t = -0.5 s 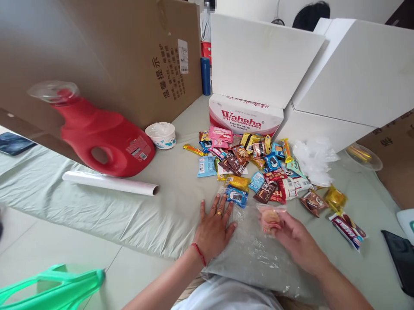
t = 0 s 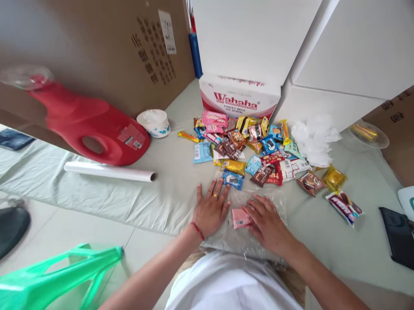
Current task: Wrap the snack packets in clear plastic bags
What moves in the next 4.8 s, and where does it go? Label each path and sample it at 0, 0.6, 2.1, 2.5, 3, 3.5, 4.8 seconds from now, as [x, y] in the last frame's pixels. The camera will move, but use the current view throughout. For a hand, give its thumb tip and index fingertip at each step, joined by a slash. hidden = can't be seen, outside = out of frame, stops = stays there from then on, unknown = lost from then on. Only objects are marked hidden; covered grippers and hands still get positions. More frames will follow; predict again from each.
pink snack packet: [242, 218] [261, 206] [247, 209] hidden hidden hidden hidden
clear snack packet with red ends: hidden hidden [268, 155] [248, 208] [243, 212] [243, 215] [250, 215]
clear plastic wrap sheet: [246, 228] [246, 228] [249, 225] [245, 229] [244, 229] [245, 232] [259, 225]
left hand: [228, 201]/[230, 185] [226, 203]/[227, 186] [224, 202]/[226, 186] [225, 202]/[226, 186] [223, 205]/[224, 189] [223, 206]/[223, 190] [236, 232]/[254, 244]
right hand: [249, 224]/[243, 207] [267, 214]/[262, 201] [268, 149]/[271, 146] [256, 202]/[258, 197] [244, 221]/[241, 200] [242, 226]/[242, 200] [272, 252]/[261, 248]

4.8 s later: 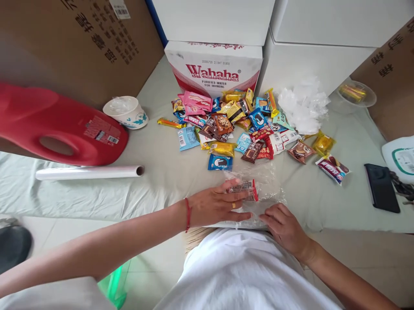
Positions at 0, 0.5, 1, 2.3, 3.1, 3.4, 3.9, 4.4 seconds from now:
clear snack packet with red ends: [243, 190] [248, 189] [243, 190] [242, 190] [250, 184] [248, 186] [249, 186] [236, 188]
clear plastic wrap sheet: [254, 198] [255, 196] [252, 195] [233, 195] [237, 185] [241, 183] [238, 182] [236, 184]
left hand: [232, 208]/[250, 215] [223, 204]/[245, 203] [221, 202]/[226, 204] [199, 200]/[197, 209] [243, 195]/[249, 186] [239, 195]/[244, 185] [237, 196]/[245, 184] [236, 197]/[241, 194]
right hand: [268, 218]/[257, 217] [267, 214]/[257, 213] [273, 216]/[263, 215] [259, 182]/[262, 189] [257, 177]/[266, 181] [257, 158]/[258, 161] [237, 158]/[238, 160] [248, 198]/[237, 183]

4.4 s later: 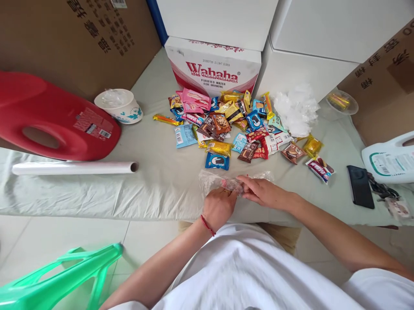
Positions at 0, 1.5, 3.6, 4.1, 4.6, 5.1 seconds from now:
clear snack packet with red ends: [233, 186] [243, 184] [336, 111] stops
clear plastic wrap sheet: [233, 183] [246, 181] [336, 111] stops
clear plastic wrap sheet: hidden hidden hidden hidden [335, 101] [243, 165]
left hand: [233, 194]/[237, 192] [234, 184]/[236, 186] unknown
right hand: [244, 195]/[235, 181] [252, 193]/[242, 193] [335, 106]/[335, 108] [332, 109]/[329, 109] [325, 111]/[330, 117] [250, 165]/[253, 175]

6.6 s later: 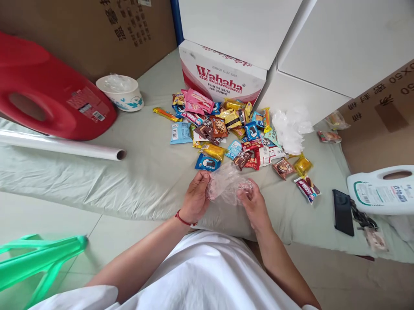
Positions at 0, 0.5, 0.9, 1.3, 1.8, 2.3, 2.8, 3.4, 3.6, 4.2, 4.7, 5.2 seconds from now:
clear plastic wrap sheet: [228, 184] [233, 185] [239, 199] [241, 194] [226, 191] [241, 186] [255, 186] [259, 184] [260, 181] [234, 197] [226, 208] [231, 209]
left hand: [211, 173]/[209, 180] [194, 177]/[194, 187] [239, 184]/[236, 179] [208, 172]/[204, 177] [194, 186]/[196, 181] [238, 205]/[237, 198] [243, 182]/[237, 191] [242, 194]/[248, 189] [244, 200]/[249, 188] [216, 177]/[211, 182] [187, 190]/[183, 198] [202, 197]/[203, 187]
right hand: [240, 189]/[246, 180] [252, 181]/[252, 183] [251, 188]/[251, 190] [270, 188]/[268, 190] [265, 183]/[264, 173] [276, 184]/[270, 177] [282, 192]/[283, 193] [258, 191]/[247, 184] [252, 190]/[247, 185] [260, 195]/[254, 192] [256, 190]/[254, 198] [247, 197]/[241, 198]

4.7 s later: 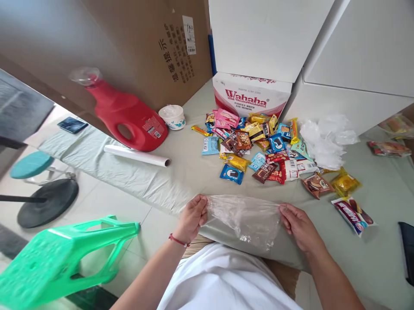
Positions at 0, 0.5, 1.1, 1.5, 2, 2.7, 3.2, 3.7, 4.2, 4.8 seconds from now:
clear plastic wrap sheet: [245, 220] [250, 222] [252, 230] [267, 229] [282, 218] [267, 201] [249, 201] [241, 223] [240, 223] [246, 208]
left hand: [210, 196]/[207, 204] [223, 205]/[225, 195] [203, 221]/[197, 221] [254, 217]/[241, 218] [265, 213]/[265, 216] [249, 193]/[247, 195] [224, 179]/[223, 184] [214, 212]/[216, 211] [210, 200]/[207, 207] [213, 189]/[209, 195]
right hand: [278, 205]/[276, 213] [267, 212]/[261, 211] [265, 187]/[271, 196] [243, 176]/[250, 187] [275, 184]/[284, 194] [263, 190]/[271, 194] [274, 197]/[271, 196] [253, 185]/[258, 190] [273, 214]/[277, 228] unknown

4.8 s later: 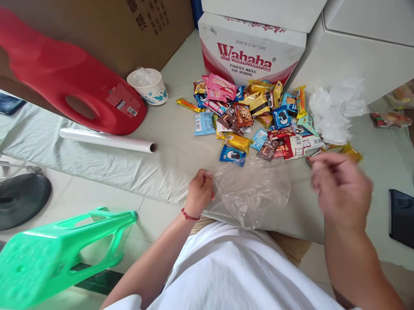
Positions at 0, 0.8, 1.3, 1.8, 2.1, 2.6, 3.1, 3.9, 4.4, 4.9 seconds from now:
clear plastic wrap sheet: [252, 191] [253, 191] [252, 194] [253, 198] [248, 193] [249, 193] [246, 193] [242, 191] [238, 193] [232, 192]
brown cocoa wafer packet: [269, 148] [269, 148] [269, 148] [269, 148] [269, 148] [269, 148] [273, 145] [265, 120] [235, 117] [239, 122]
brown cookie packet: [243, 115] [243, 115] [243, 115] [243, 115] [243, 115] [243, 115] [243, 115] [255, 122] [234, 115] [238, 121]
left hand: [214, 174]/[211, 181] [223, 175]/[229, 175] [225, 172]/[226, 173] [223, 183]/[227, 176] [224, 188]/[227, 173] [212, 180]/[214, 168] [213, 176]/[218, 161] stops

